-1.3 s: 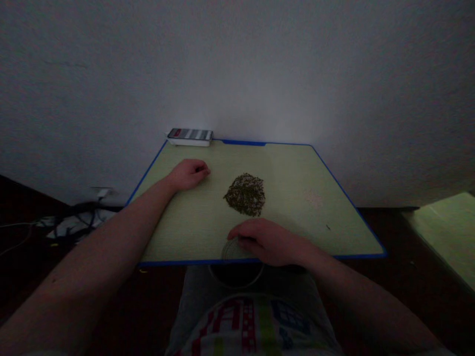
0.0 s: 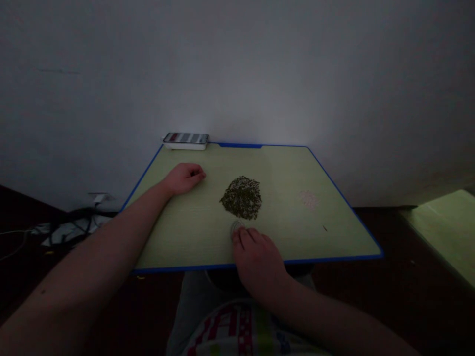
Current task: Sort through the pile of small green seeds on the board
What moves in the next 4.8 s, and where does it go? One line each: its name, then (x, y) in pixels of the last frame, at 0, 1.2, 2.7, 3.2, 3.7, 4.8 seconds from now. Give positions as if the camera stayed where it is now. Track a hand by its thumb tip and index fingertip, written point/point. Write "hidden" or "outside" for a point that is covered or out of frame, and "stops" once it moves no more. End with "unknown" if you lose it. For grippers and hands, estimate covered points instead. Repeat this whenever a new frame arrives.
clear plastic scraper: (237, 229) (263, 230) (262, 221) (261, 220) (267, 211) (278, 212)
right hand: (240, 246)/(235, 232) (271, 248)/(258, 235) (271, 238)/(260, 225) (266, 232)/(257, 220) (273, 226)/(265, 216) (289, 227)/(278, 215)

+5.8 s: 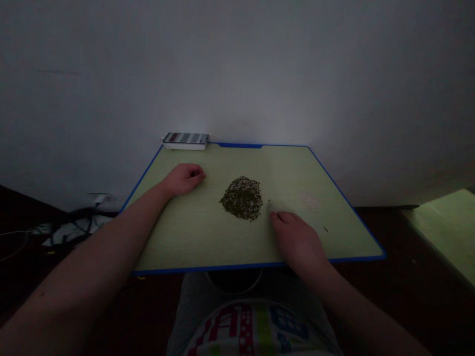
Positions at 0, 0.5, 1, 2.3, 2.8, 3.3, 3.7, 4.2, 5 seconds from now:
clear plastic scraper: (273, 211) (273, 210) (281, 199) (267, 211) (276, 202) (272, 207) (286, 197) (309, 219) (314, 207)
right hand: (281, 226)/(271, 215) (280, 226)/(270, 214) (287, 210)/(281, 208) (274, 227)/(265, 218) (280, 215)/(274, 212) (276, 222)/(270, 216) (290, 206)/(285, 207) (324, 224)/(312, 221) (327, 211)/(318, 212)

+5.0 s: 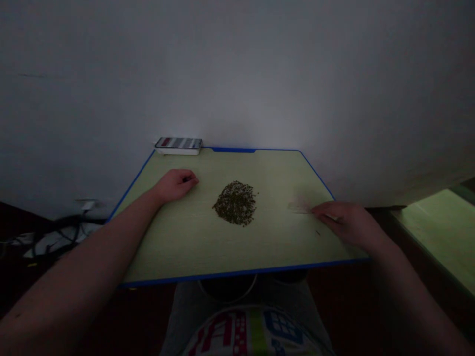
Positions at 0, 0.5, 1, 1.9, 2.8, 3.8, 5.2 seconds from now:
clear plastic scraper: (306, 211) (274, 184) (259, 192) (283, 184) (263, 186) (262, 197) (264, 215)
right hand: (318, 214)/(310, 215) (281, 187)/(272, 182) (265, 189)/(256, 188) (290, 192)/(283, 182) (268, 183)/(262, 187) (271, 194)/(260, 194) (267, 213)/(258, 214)

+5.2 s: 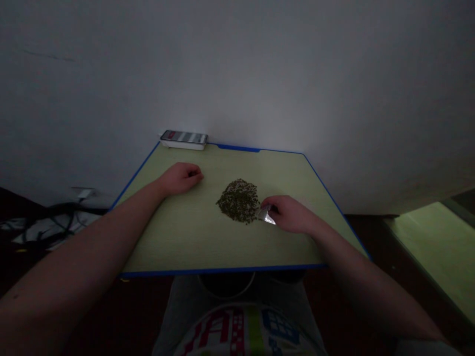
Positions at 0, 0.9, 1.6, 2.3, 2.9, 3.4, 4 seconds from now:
clear plastic scraper: (266, 215) (268, 219) (267, 217) (265, 212) (269, 208) (271, 202) (283, 195)
right hand: (270, 212)/(261, 213) (274, 218)/(262, 216) (273, 216)/(261, 214) (273, 212)/(263, 205) (276, 211)/(268, 203) (278, 205)/(272, 196) (284, 198)/(283, 193)

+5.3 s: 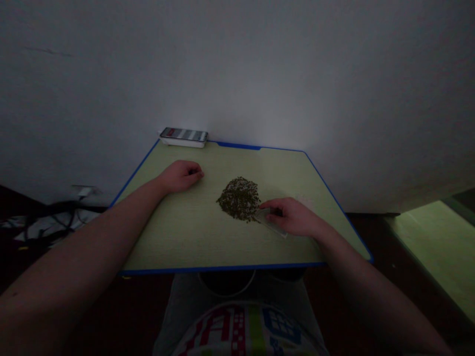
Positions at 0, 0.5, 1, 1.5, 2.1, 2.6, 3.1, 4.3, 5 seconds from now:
clear plastic scraper: (273, 223) (271, 228) (273, 224) (271, 226) (269, 227) (258, 215) (244, 229) (239, 249) (234, 249)
small clump of green seeds: hidden (254, 224) (252, 225) (252, 225) (252, 225) (252, 225) (245, 239) (234, 257) (232, 262)
right hand: (269, 217)/(258, 211) (270, 222)/(257, 216) (272, 219)/(261, 212) (267, 220)/(254, 213) (264, 221)/(252, 214) (259, 219)/(250, 212) (253, 230)/(245, 226) (248, 251)/(241, 244) (243, 249)/(234, 244)

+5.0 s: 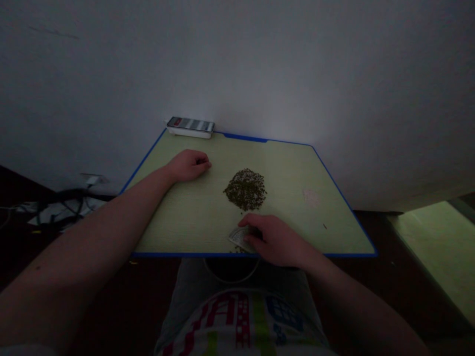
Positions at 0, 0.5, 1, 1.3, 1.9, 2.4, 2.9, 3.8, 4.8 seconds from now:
clear plastic scraper: (240, 237) (249, 238) (239, 243) (242, 238) (246, 243) (256, 215) (240, 216) (238, 243) (226, 233)
right hand: (250, 238)/(240, 233) (259, 239)/(250, 233) (248, 245)/(240, 240) (250, 240)/(242, 235) (254, 247)/(244, 240) (263, 216)/(256, 208) (248, 216)/(238, 211) (249, 246)/(235, 239) (235, 232)/(222, 223)

